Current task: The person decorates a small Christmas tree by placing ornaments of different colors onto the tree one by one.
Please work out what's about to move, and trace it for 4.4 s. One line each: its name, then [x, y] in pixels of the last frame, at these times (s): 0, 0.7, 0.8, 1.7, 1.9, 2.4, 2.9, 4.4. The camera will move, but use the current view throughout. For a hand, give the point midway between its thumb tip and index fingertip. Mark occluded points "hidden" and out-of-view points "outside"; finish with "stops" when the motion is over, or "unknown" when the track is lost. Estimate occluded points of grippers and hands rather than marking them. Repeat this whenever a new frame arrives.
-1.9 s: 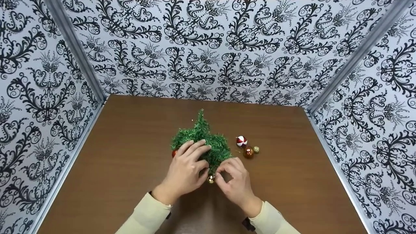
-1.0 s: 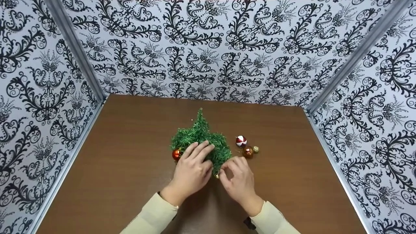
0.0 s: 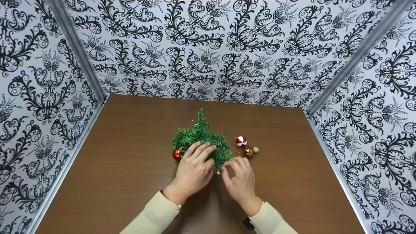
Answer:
left hand: [213, 167] [212, 164] [212, 164] [212, 164] [213, 165] [219, 162] stops
right hand: [225, 169] [224, 169] [224, 168] [223, 174] [223, 173] [231, 170] [249, 162] [248, 154]

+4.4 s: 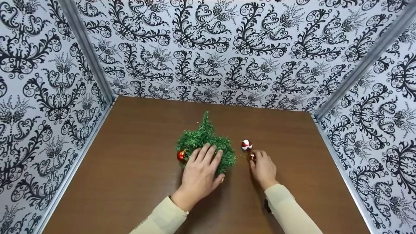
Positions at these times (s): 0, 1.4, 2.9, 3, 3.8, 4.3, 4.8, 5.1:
shiny copper ball ornament: [252, 157] [253, 157] [253, 157] [253, 158] [253, 158] [253, 159] [247, 161] [243, 163]
left hand: [224, 164] [208, 170] [202, 165] stops
right hand: [253, 158] [253, 158] [253, 158] [254, 158] [255, 159] [254, 160] [250, 163] [246, 166]

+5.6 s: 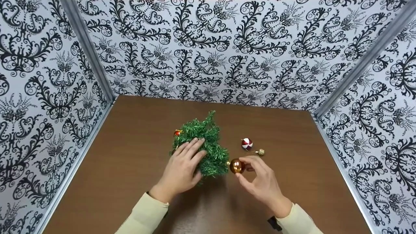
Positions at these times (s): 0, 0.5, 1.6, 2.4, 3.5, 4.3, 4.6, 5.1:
shiny copper ball ornament: [237, 166] [231, 170] [225, 173] [218, 185] hidden hidden [211, 186] [211, 181]
left hand: [203, 162] [204, 163] [215, 175] [204, 178] [208, 176] [211, 178] [208, 178] [206, 178]
right hand: [239, 169] [233, 172] [227, 176] [220, 186] [211, 179] [212, 180] [214, 180] [216, 175]

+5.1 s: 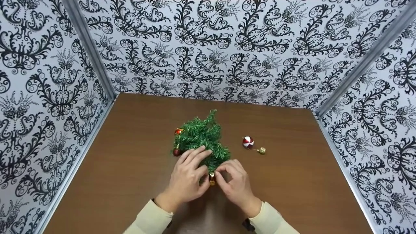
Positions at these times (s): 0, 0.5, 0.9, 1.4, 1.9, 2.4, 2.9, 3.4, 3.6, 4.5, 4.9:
left hand: [207, 176] [203, 176] [203, 173] [202, 178] [202, 171] [202, 170] [203, 171] [208, 165] [211, 165] stops
right hand: [217, 174] [217, 175] [217, 171] [217, 174] [217, 170] [216, 171] [217, 174] [219, 173] [220, 173] [265, 154] [265, 151]

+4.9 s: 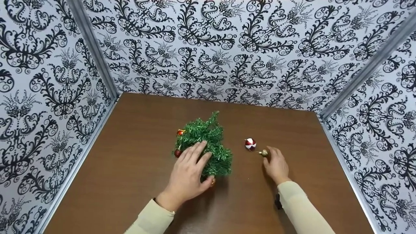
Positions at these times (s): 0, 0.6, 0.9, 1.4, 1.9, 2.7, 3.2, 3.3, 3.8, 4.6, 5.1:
left hand: [213, 166] [213, 163] [213, 164] [208, 164] [211, 159] [205, 157] [200, 154] [199, 154] [196, 152] [200, 154] [201, 151]

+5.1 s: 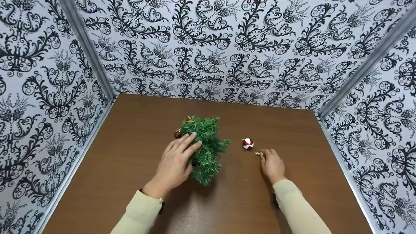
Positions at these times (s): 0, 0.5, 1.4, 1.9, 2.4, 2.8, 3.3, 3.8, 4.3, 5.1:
small gold glitter ornament: [261, 154] [261, 154] [260, 156] [239, 160] [218, 165] [211, 169] [213, 172] [208, 182] stops
left hand: [197, 153] [196, 153] [197, 153] [199, 155] [204, 162] [208, 170] [199, 169] [199, 173] [203, 175] [200, 172]
right hand: [263, 155] [263, 155] [261, 157] [240, 162] [219, 167] [212, 171] [213, 174] [212, 180] [206, 177] [212, 174]

